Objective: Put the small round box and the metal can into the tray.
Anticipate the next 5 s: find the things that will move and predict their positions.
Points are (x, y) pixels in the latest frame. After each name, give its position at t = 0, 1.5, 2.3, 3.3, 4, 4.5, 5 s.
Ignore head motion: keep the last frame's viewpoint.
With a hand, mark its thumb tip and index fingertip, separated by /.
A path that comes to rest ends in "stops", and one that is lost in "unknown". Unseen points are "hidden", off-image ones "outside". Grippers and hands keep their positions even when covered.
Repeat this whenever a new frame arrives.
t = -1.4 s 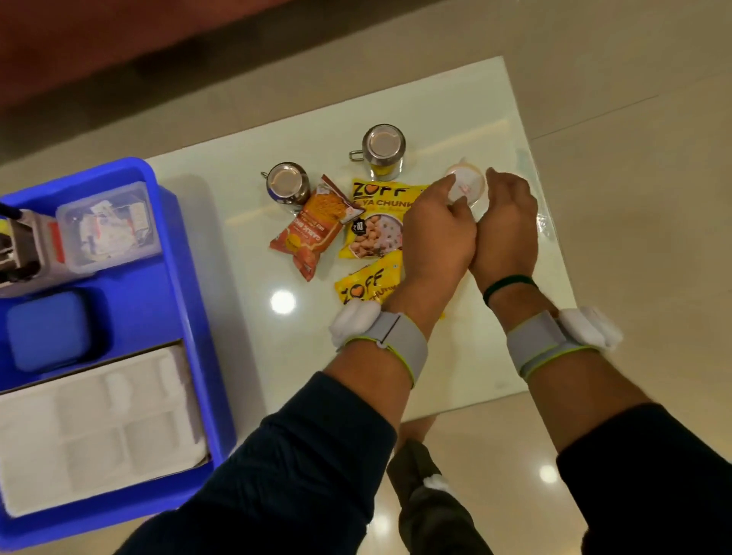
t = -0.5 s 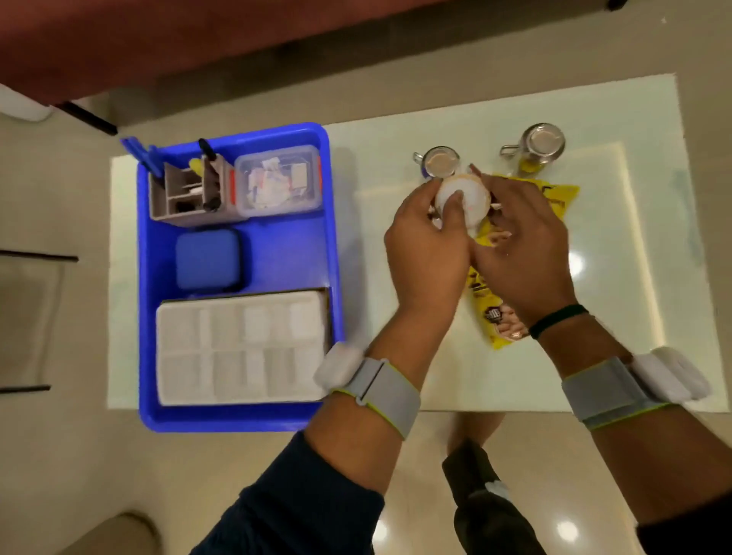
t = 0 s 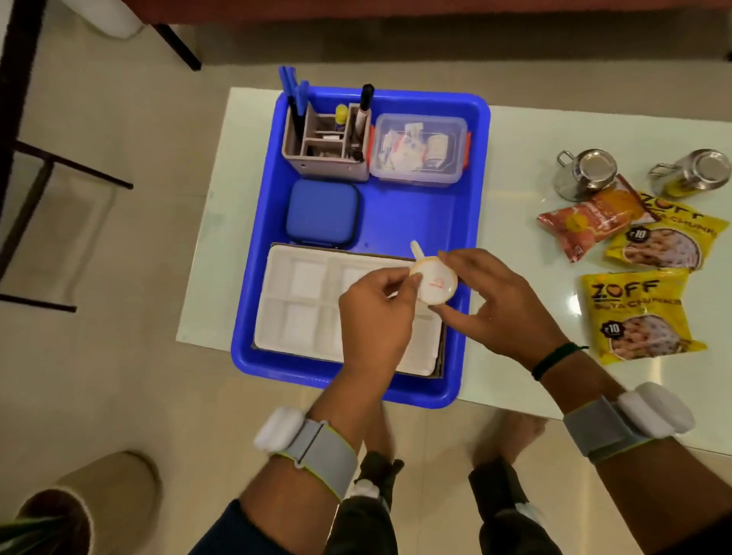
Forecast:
small round white container: (432, 280) (422, 294) stops
steel cup with handle: (588, 174) (588, 174) (595, 167) (476, 211) (355, 285) (360, 287) (361, 283)
left hand: (416, 274)/(412, 270) (411, 278)/(407, 273) (590, 168)/(569, 160) (466, 213)/(457, 203) (338, 286)/(329, 280) (344, 286)/(337, 280) (349, 273)/(342, 262)
right hand: (438, 309)/(442, 258) (434, 299)/(436, 260) (602, 169)/(621, 148) (472, 229)/(485, 193) (348, 306)/(360, 265) (353, 303)/(372, 272) (371, 290)/(380, 264)

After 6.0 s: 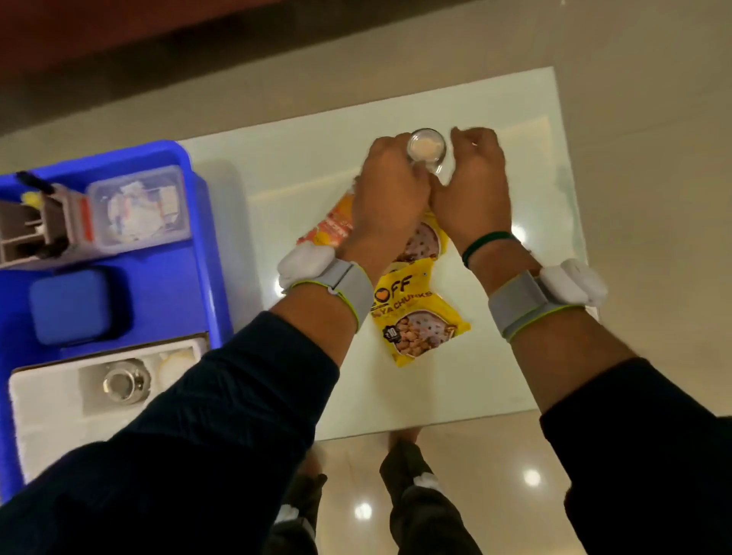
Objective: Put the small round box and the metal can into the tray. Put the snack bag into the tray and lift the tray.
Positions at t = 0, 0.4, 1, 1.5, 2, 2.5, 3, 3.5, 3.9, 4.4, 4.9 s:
steel cup with yellow label: (426, 150) (404, 146) (246, 209) (66, 377) (99, 383) (93, 377) (57, 393) stops
orange snack bag: (332, 227) (332, 227) (332, 227) (332, 227) (332, 227) (332, 227) (332, 227) (363, 208) (354, 209) (182, 232) (105, 281)
yellow soya chunks bag: (421, 238) (421, 238) (421, 238) (421, 238) (421, 238) (421, 238) (421, 238) (418, 219) (409, 221) (323, 213) (162, 275)
left hand: (415, 160)/(409, 141) (409, 155)/(401, 150) (187, 219)/(189, 206) outside (17, 407)/(18, 387) (38, 384)/(38, 363) (244, 293)/(229, 254) (380, 234)/(345, 186) (371, 230)/(340, 190) (211, 246)/(158, 217) (109, 288)/(67, 272)
right hand: (430, 165)/(455, 129) (420, 159)/(417, 120) (203, 245)/(206, 189) outside (49, 416)/(50, 380) (71, 385)/(67, 358) (265, 284)/(288, 249) (400, 225)/(434, 197) (406, 228)/(430, 198) (301, 218)/(330, 191) (130, 294)/(149, 259)

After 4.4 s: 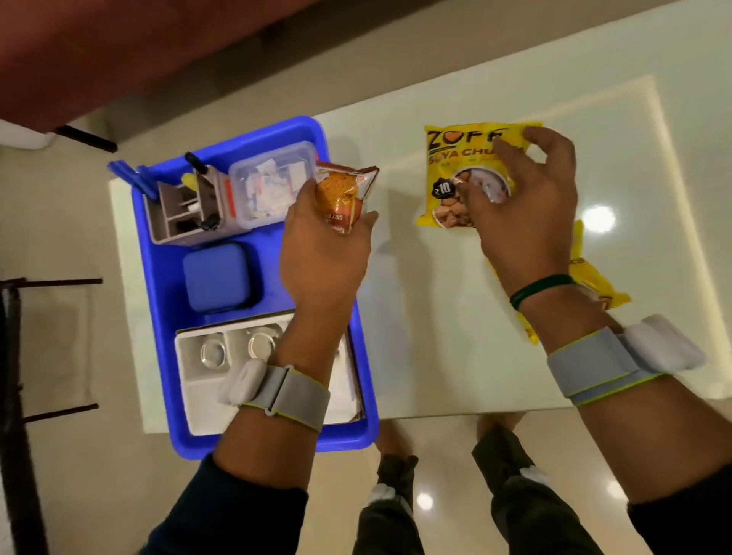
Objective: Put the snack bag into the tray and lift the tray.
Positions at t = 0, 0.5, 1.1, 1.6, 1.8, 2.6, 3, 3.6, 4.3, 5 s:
orange snack bag: (340, 198) (256, 250) (272, 260) (264, 255) (264, 255) (264, 255) (264, 255) (264, 255) (264, 255) (276, 259)
yellow soya chunks bag: (475, 175) (302, 246) (323, 258) (319, 254) (314, 265) (314, 265) (314, 265) hidden hidden hidden
yellow soya chunks bag: (579, 284) (579, 284) (579, 284) (579, 284) (579, 284) (550, 276) (454, 249) (304, 256) (310, 259) (326, 262)
large blue plastic tray: (255, 289) (255, 289) (255, 289) (255, 289) (255, 289) (255, 289) (255, 289) (255, 289) (255, 289) (273, 297)
blue pen: (126, 175) (126, 175) (126, 175) (126, 175) (126, 175) (126, 175) (126, 175) (126, 175) (126, 175) (140, 158)
blue pen: (148, 183) (148, 183) (148, 183) (148, 183) (148, 183) (148, 183) (148, 183) (148, 183) (148, 183) (160, 165)
left hand: (374, 208)/(323, 182) (265, 255)/(228, 241) (258, 294)/(255, 257) (298, 289)/(305, 252) (407, 288)/(415, 249) (534, 296)/(519, 254) (424, 263)/(405, 228) (290, 286)/(274, 250) (289, 283)/(272, 239) (175, 359)/(183, 355)
right hand: (472, 175)/(498, 147) (291, 258)/(306, 225) (323, 262)/(336, 233) (352, 257)/(371, 223) (450, 264)/(481, 230) (551, 289)/(583, 243) (463, 257)/(483, 211) (320, 284)/(313, 230) (314, 281)/(318, 225) (313, 136)/(291, 108)

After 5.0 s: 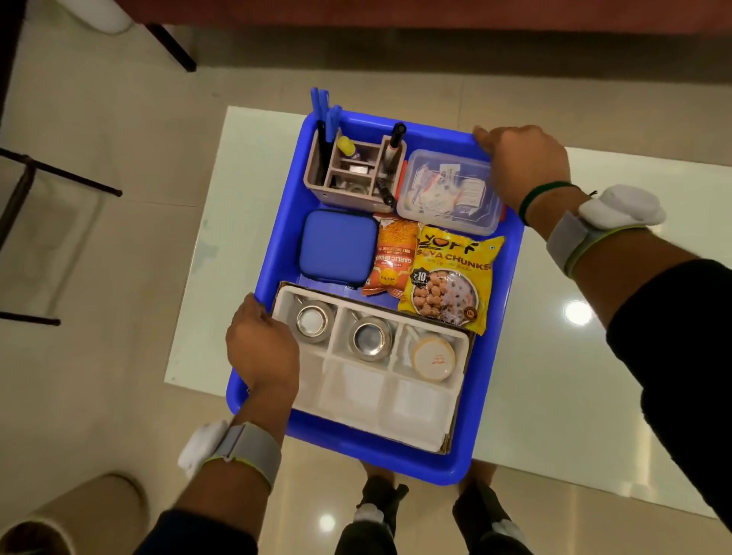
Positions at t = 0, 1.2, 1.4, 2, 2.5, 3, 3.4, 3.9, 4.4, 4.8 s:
small round white container: (432, 357) (449, 350) (449, 350) (449, 350) (449, 350) (449, 350) (449, 350) (460, 344) outside hidden
steel cup with handle: (371, 339) (474, 290) (474, 290) (474, 290) (474, 290) (474, 290) (474, 290) (481, 282) outside hidden
steel cup with yellow label: (312, 320) (454, 233) (478, 219) (478, 219) (478, 219) (478, 219) (478, 219) (492, 220) outside hidden
orange snack bag: (392, 256) (564, 306) (564, 306) (564, 306) (564, 306) (564, 306) (564, 306) (568, 302) outside hidden
yellow soya chunks bag: (450, 279) (539, 366) (539, 366) (539, 366) (539, 366) (539, 366) (539, 366) (553, 366) outside hidden
large blue plastic tray: (379, 293) (516, 291) (516, 291) (516, 291) (516, 291) (516, 291) (516, 291) (538, 296) outside hidden
blue pen: (319, 108) outside outside outside outside outside outside outside hidden hidden
blue pen: (333, 122) outside outside (730, 200) (672, 200) (665, 208) (681, 201) (684, 201) hidden hidden
left hand: (257, 321)/(266, 319) (567, 224)/(571, 207) (712, 238)/(715, 216) (727, 217)/(719, 200) (665, 213)/(669, 201) (646, 235)/(665, 212) (546, 196)/(551, 161) (382, 229)/(375, 270) unknown
right hand: (496, 159)/(484, 124) outside outside outside outside outside outside outside unknown

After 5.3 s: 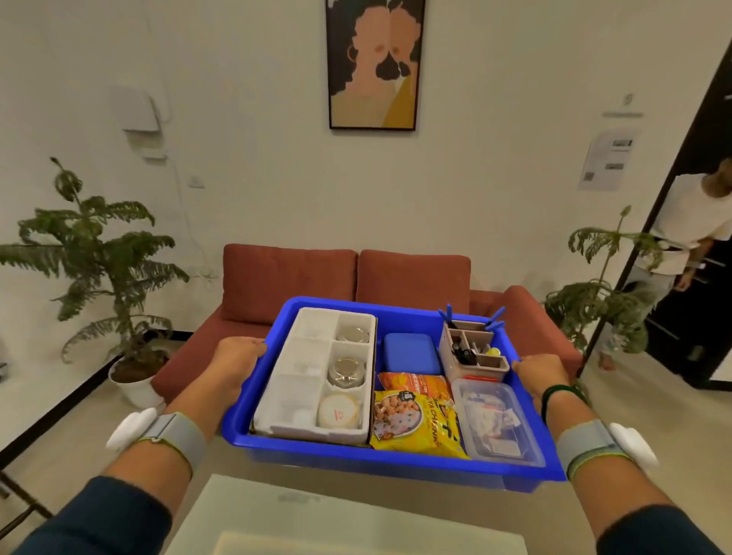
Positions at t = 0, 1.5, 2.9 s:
small round white container: (339, 412) outside outside
steel cup with handle: (347, 371) outside outside
steel cup with yellow label: (352, 335) outside outside
orange snack bag: (414, 385) outside outside
yellow soya chunks bag: (415, 423) outside outside
large blue plastic tray: (392, 386) outside outside
blue pen: (495, 317) outside outside
blue pen: (448, 315) outside outside
left hand: (262, 350)/(270, 348) outside outside
right hand: (519, 364)/(516, 375) outside outside

